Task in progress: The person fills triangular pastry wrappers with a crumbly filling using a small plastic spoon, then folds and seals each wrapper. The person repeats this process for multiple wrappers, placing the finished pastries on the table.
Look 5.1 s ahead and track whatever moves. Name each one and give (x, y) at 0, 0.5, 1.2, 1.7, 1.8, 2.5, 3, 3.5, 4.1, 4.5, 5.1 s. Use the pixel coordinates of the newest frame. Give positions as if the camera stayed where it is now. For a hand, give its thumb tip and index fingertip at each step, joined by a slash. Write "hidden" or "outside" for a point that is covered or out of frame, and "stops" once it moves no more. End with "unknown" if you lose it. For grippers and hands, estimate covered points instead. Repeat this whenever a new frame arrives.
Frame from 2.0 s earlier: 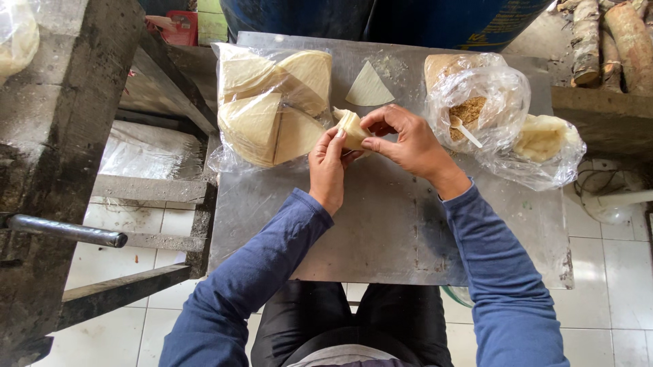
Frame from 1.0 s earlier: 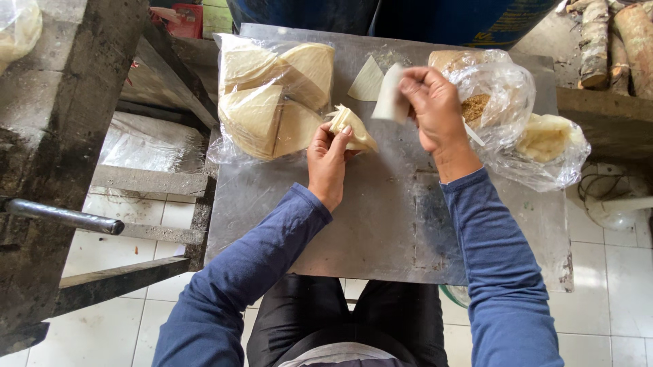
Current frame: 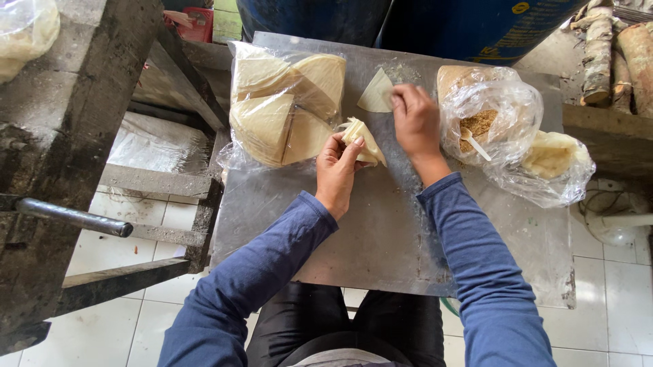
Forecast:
thin triangular pastry wrapper: hidden hidden hidden hidden hidden hidden (375, 129) (420, 100) (380, 99) stops
right hand: (392, 96)/(391, 93) (377, 108)/(372, 101) (380, 114)/(374, 103) (374, 147)/(377, 133) (371, 148)/(375, 135) (373, 136)/(376, 132) (382, 124)/(377, 109) (426, 85)/(439, 69) (382, 114)/(377, 103) (377, 123)/(373, 111) (374, 121)/(372, 110)

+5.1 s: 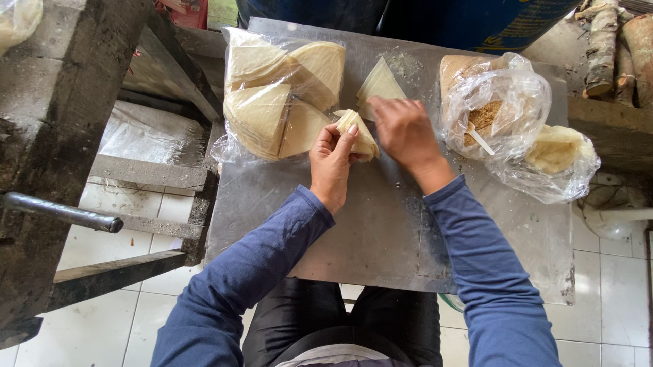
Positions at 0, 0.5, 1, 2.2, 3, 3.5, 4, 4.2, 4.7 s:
bunch of triangular pastry wrappers: (357, 133) (356, 129) (356, 133) (353, 120) (355, 118) (359, 119) (350, 119) stops
thin triangular pastry wrapper: hidden hidden (387, 115) (382, 91) (382, 91) (382, 91) (382, 91) (382, 91) hidden
thin triangular pastry wrapper: hidden hidden hidden hidden hidden (375, 119) (388, 101) (442, 82) (389, 91)
left hand: (352, 127)/(353, 127) (352, 128)/(350, 127) (349, 126)/(350, 128) (353, 129)/(354, 121) (353, 128)/(355, 116) (354, 126)/(357, 114) (342, 118)/(346, 111) stops
right hand: (373, 111)/(371, 99) (367, 129)/(367, 124) (400, 97)/(395, 92) (367, 127)/(370, 121) (370, 131)/(372, 124) (380, 111)/(383, 105) (413, 85)/(412, 82) (443, 67)/(443, 64) (386, 112)/(383, 102)

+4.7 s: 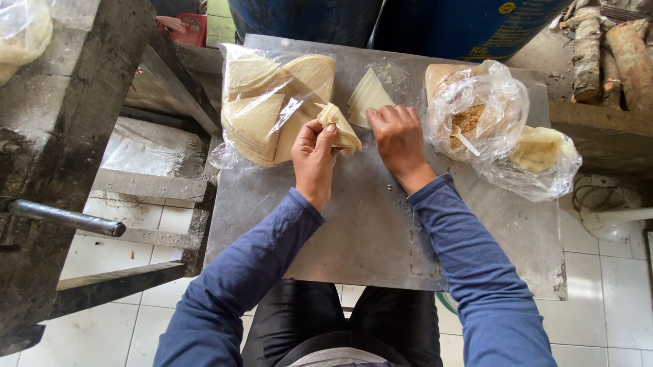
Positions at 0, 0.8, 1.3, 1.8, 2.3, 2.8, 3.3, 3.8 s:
bunch of triangular pastry wrappers: (340, 126) (341, 126) (343, 126) (338, 128) (338, 130) (337, 130) (348, 128) (354, 134)
thin triangular pastry wrapper: hidden hidden (356, 126) (414, 95) (372, 105) stops
left hand: (329, 126)/(332, 121) (334, 126)/(337, 119) (340, 130)/(342, 123) (328, 126)/(330, 123) (329, 127)/(330, 124) (328, 128)/(329, 125) (346, 133)/(347, 128) (353, 137)/(353, 133)
right hand: (373, 119)/(370, 111) (369, 115)/(369, 106) (360, 122)/(362, 121) (414, 86)/(413, 86) (369, 128)/(364, 119) (362, 137)/(356, 128) (363, 137)/(365, 123) (365, 141)/(367, 130)

